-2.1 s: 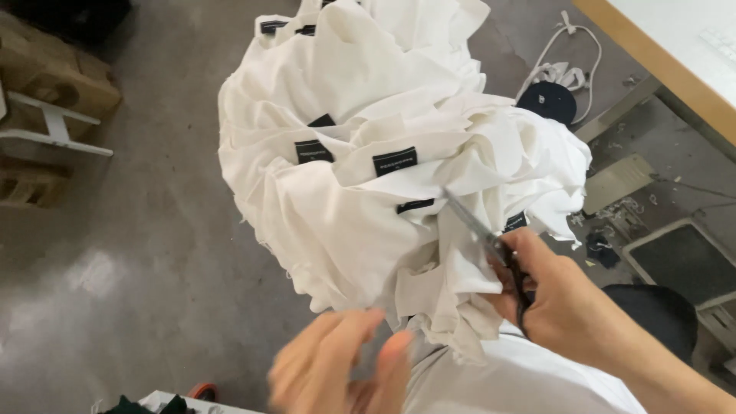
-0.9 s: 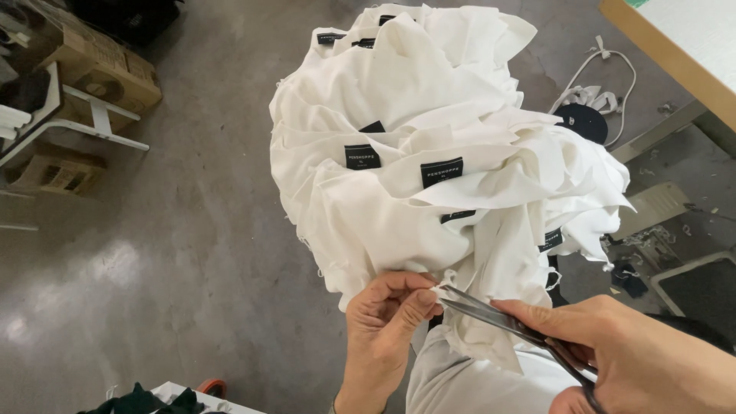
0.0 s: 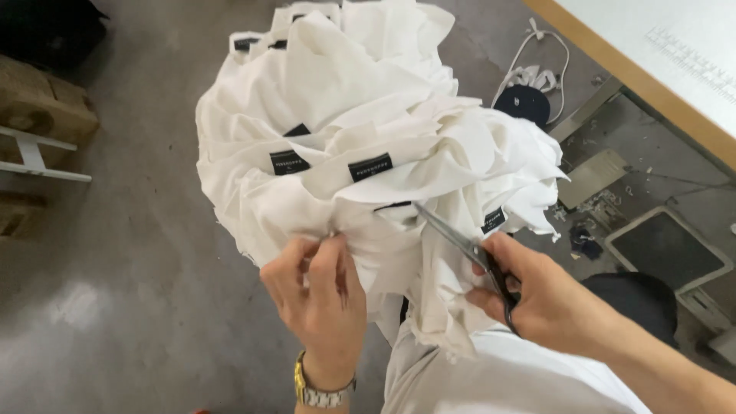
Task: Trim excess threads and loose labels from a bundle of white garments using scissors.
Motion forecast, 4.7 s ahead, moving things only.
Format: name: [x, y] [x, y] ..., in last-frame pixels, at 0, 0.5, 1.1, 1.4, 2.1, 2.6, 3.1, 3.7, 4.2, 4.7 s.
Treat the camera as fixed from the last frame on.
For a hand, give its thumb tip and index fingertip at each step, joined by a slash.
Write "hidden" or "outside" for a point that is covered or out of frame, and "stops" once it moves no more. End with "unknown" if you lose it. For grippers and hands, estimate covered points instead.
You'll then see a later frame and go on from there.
metal scissors with black handles: [478, 255] [587, 201] [611, 229] [516, 249] [410, 253] [445, 215] [458, 227] [421, 264] [466, 233] [449, 304]
white garment with black label: [420, 262] [448, 252] [457, 257] [424, 261] [400, 267] [397, 269] [405, 266] [410, 265] [417, 264] [426, 258]
left hand: [336, 236]/[342, 245] [402, 316]/[408, 310] [342, 303]/[366, 286] [361, 302]/[359, 303] [392, 301]/[369, 279] [406, 299]/[383, 278] [452, 325]/[408, 332] [411, 308]/[399, 303] [378, 279]/[382, 273] [393, 287]/[387, 277]
right hand: [470, 293]/[482, 282] [540, 255]/[552, 223] [580, 267]/[585, 251] [496, 312]/[480, 266] [395, 293]/[406, 282] [418, 264]/[417, 248] [455, 265]/[442, 259] [411, 321]/[412, 277] [461, 311]/[447, 210] [464, 358]/[399, 288]

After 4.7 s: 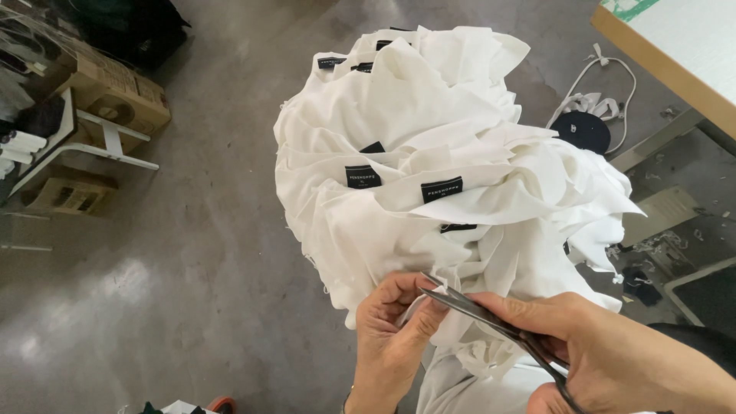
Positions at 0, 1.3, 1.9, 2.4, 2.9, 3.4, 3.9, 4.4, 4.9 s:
metal scissors with black handles: [499, 324] [622, 267] [557, 289] [529, 324] [668, 216] [559, 252] [621, 198] [535, 248] [721, 112]
white garment with black label: [477, 276] [528, 299] [497, 291] [486, 285] [422, 261] [391, 263] stops
white garment with black label: hidden hidden hidden hidden hidden hidden [486, 287] [471, 284] [504, 273]
left hand: [444, 301]/[437, 290] [581, 413]/[528, 328] [466, 294]/[466, 293] [467, 299]/[466, 290] [304, 250]/[294, 262] [373, 269]/[364, 281] [479, 284]/[485, 286] [431, 256]/[446, 259] [484, 310]/[474, 306]
right hand: [514, 381]/[447, 303] [579, 312]/[585, 286] [534, 350]/[531, 254] [554, 388]/[496, 291] [608, 277]/[617, 213] [523, 292]/[532, 261] [555, 242]/[555, 209] [513, 311]/[509, 251] [657, 186]/[655, 137]

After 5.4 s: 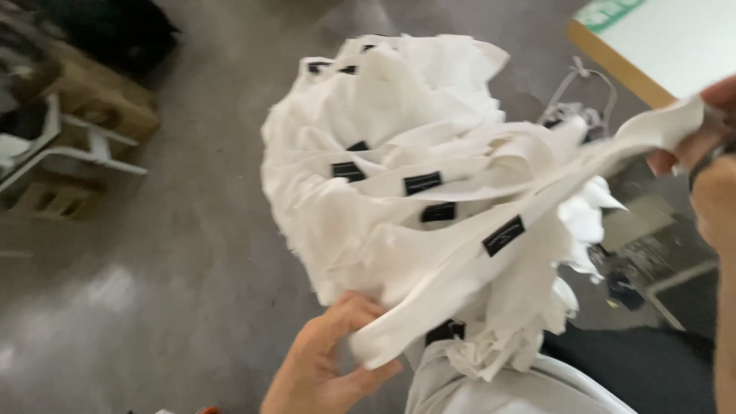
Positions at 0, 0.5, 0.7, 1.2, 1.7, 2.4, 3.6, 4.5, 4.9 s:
metal scissors with black handles: [720, 152] [458, 273] [466, 289] [482, 298] [497, 286] [505, 304] [531, 283] [726, 168] [593, 256]
white garment with black label: [504, 247] [498, 255] [488, 271] [492, 273] [492, 278] [487, 280] [479, 280] [447, 249] [474, 261]
left hand: [399, 358]/[385, 343] [411, 333]/[422, 283] [424, 298]/[378, 284] [421, 322]/[395, 309] [441, 322]/[441, 314] [420, 302]/[420, 302] [435, 315]/[430, 306] [323, 198]/[324, 210] [384, 237]/[373, 254]
right hand: [694, 121]/[698, 100] [454, 324]/[468, 320] [445, 335]/[470, 341] [455, 337]/[440, 312] [450, 329]/[425, 338] [513, 382]/[487, 264] [511, 339]/[501, 259] [621, 206]/[665, 180] [555, 278]/[572, 264]

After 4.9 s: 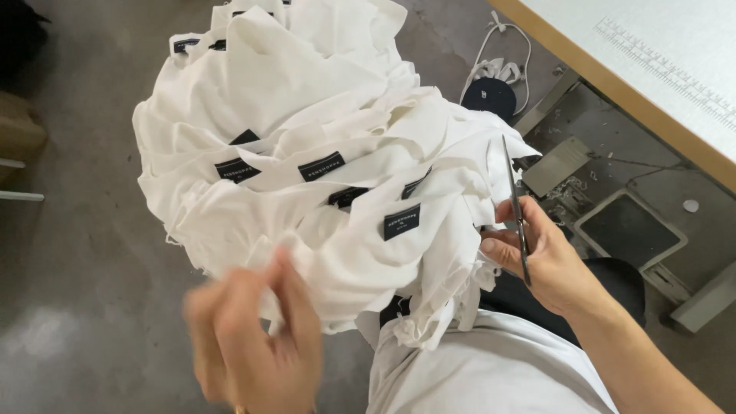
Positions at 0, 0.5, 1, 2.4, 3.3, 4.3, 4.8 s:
metal scissors with black handles: [517, 214] [523, 212] [461, 279] [506, 261] [468, 331] [433, 351] [448, 299]
white garment with black label: [397, 247] [405, 250] [402, 260] [411, 268] [408, 265] [391, 262] [391, 261]
left hand: [276, 249]/[262, 275] [418, 329]/[399, 328] [401, 338]/[399, 325] [414, 327]/[413, 324] [416, 330]/[410, 330] [370, 312]/[379, 317] [374, 346]/[380, 307]
right hand: [485, 243]/[499, 225] [504, 245]/[507, 227] [441, 314]/[441, 315] [469, 311]/[459, 267] [473, 404]/[437, 321] [432, 379]/[405, 352] [424, 337]/[411, 298]

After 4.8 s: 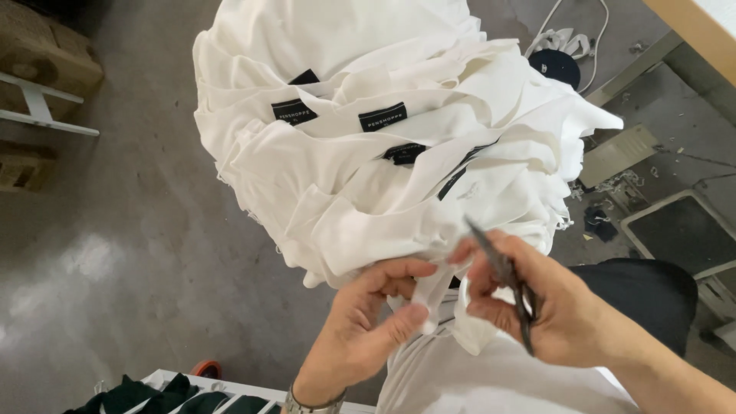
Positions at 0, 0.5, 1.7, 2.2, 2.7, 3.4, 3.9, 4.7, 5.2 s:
metal scissors with black handles: [506, 273] [497, 274] [527, 266] [475, 260] [486, 257] [507, 316] [524, 310] [534, 289] [509, 293]
white garment with black label: [449, 224] [443, 231] [450, 224] [454, 214] [446, 211] [456, 225] [458, 232] [443, 242] [450, 229]
left hand: [424, 307]/[430, 270] [430, 309]/[425, 299] [464, 307]/[468, 288] unknown
right hand: [473, 307]/[464, 266] [475, 317]/[471, 301] [478, 303]/[474, 286] [453, 277]/[445, 266] [482, 249]/[457, 267] [535, 382]/[459, 292] [521, 378]/[488, 283] [500, 315]/[504, 310] [501, 312]/[497, 313]

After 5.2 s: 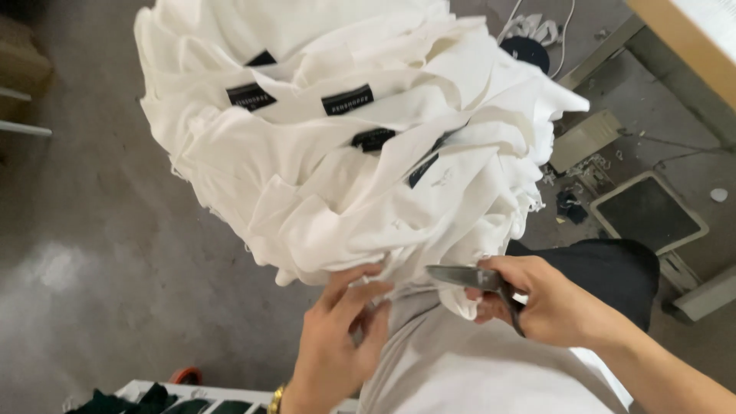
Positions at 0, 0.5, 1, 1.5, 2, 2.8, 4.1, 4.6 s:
metal scissors with black handles: [488, 279] [495, 251] [515, 216] [516, 296] [486, 286] [713, 172] [590, 216] [520, 282]
white garment with black label: [428, 219] [448, 200] [447, 208] [448, 208] [446, 210] [436, 212] [430, 215] [440, 214]
left hand: [385, 307]/[389, 294] [442, 271]/[431, 276] [424, 258]/[437, 251] [422, 255]/[418, 250] [427, 266]/[421, 261] [388, 260]/[390, 252] [417, 269]/[419, 260] [401, 272]/[405, 258]
right hand: [480, 299]/[476, 300] [495, 274]/[477, 269] [503, 305]/[488, 186] [534, 361]/[479, 275] [505, 384]/[462, 260] [644, 197]/[662, 164] [535, 264]/[527, 247] [525, 363]/[496, 241]

